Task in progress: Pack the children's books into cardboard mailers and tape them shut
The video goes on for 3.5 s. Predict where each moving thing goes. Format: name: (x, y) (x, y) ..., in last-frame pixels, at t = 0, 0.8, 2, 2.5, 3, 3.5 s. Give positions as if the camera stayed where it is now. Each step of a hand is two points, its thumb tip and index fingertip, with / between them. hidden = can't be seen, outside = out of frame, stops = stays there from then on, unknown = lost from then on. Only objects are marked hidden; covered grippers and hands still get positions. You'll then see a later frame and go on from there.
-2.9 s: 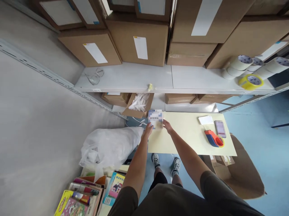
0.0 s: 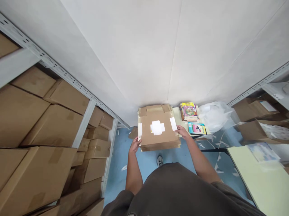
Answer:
brown cardboard box with white labels: (157, 127) (241, 135) (286, 162) outside outside outside
left hand: (142, 140)/(141, 137) (209, 142)/(204, 131) (271, 149)/(274, 147) outside unknown
right hand: (175, 132)/(174, 128) (271, 165)/(266, 158) (282, 183)/(287, 183) outside outside outside

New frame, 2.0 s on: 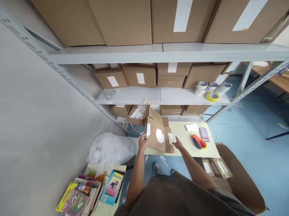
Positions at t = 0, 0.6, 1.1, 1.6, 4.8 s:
brown cardboard box with white labels: (158, 132) (170, 129) (180, 129) (173, 130) (171, 130)
left hand: (149, 139)/(148, 134) (166, 127)/(163, 124) unknown
right hand: (170, 143)/(171, 137) (180, 140)/(178, 134) (201, 137)/(197, 133) (194, 132)/(194, 129) (189, 124)/(189, 123)

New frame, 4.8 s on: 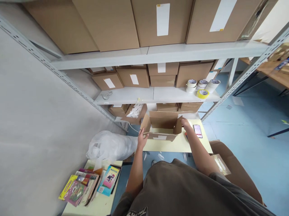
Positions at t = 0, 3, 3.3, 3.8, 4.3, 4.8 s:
brown cardboard box with white labels: (162, 126) (166, 136) (167, 134) (169, 132) stops
orange and blue tape dispenser: (186, 134) (186, 134) (186, 134) (193, 135) (192, 136) (196, 137)
left hand: (148, 134)/(145, 128) (156, 132)/(154, 130) (158, 131)/(154, 128) (159, 130)/(155, 128) stops

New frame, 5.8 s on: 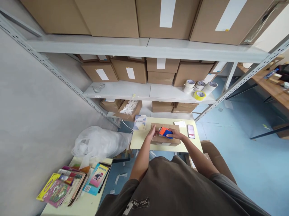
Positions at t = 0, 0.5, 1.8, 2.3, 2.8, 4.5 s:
orange and blue tape dispenser: (166, 133) (166, 131) (173, 132) (174, 132) (203, 135) (196, 144)
right hand: (166, 136)/(167, 133) (165, 132)/(169, 133) (172, 133)/(177, 134) (170, 133)/(175, 133) (198, 131)/(199, 129) unknown

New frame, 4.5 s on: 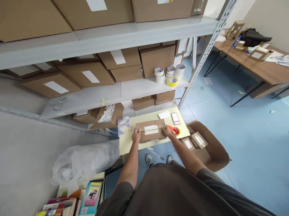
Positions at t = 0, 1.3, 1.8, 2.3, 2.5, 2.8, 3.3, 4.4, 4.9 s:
brown cardboard box with white labels: (151, 131) (148, 125) (151, 124) (151, 123) (152, 124) (152, 124) (151, 128) (148, 128) (150, 130)
left hand: (140, 129)/(138, 129) (138, 129)/(134, 127) (142, 132)/(137, 127) (146, 132)/(141, 124) (147, 134)/(141, 125) (145, 132)/(143, 131) (145, 138)/(142, 136) (142, 139)/(142, 139) (143, 141)/(142, 140)

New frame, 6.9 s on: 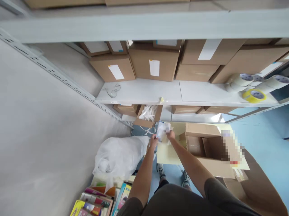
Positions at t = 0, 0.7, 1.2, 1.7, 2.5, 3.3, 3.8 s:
pale blue book in clear plastic wrap: (163, 132) (212, 139) (219, 147) (220, 151) (220, 151) (220, 151) hidden
brown cardboard box with white labels: (207, 149) (207, 149) (207, 149) (205, 145) (204, 142) (196, 137) (197, 141)
left hand: (160, 138)/(158, 136) (205, 142)/(196, 137) (211, 152)/(201, 148) (201, 160)/(193, 150) (204, 163)/(195, 153) unknown
right hand: (168, 134)/(167, 132) (212, 136)/(209, 131) (215, 133)/(211, 125) (230, 141)/(228, 132) (226, 150)/(220, 147) (218, 148)/(218, 142) (218, 149)/(219, 142)

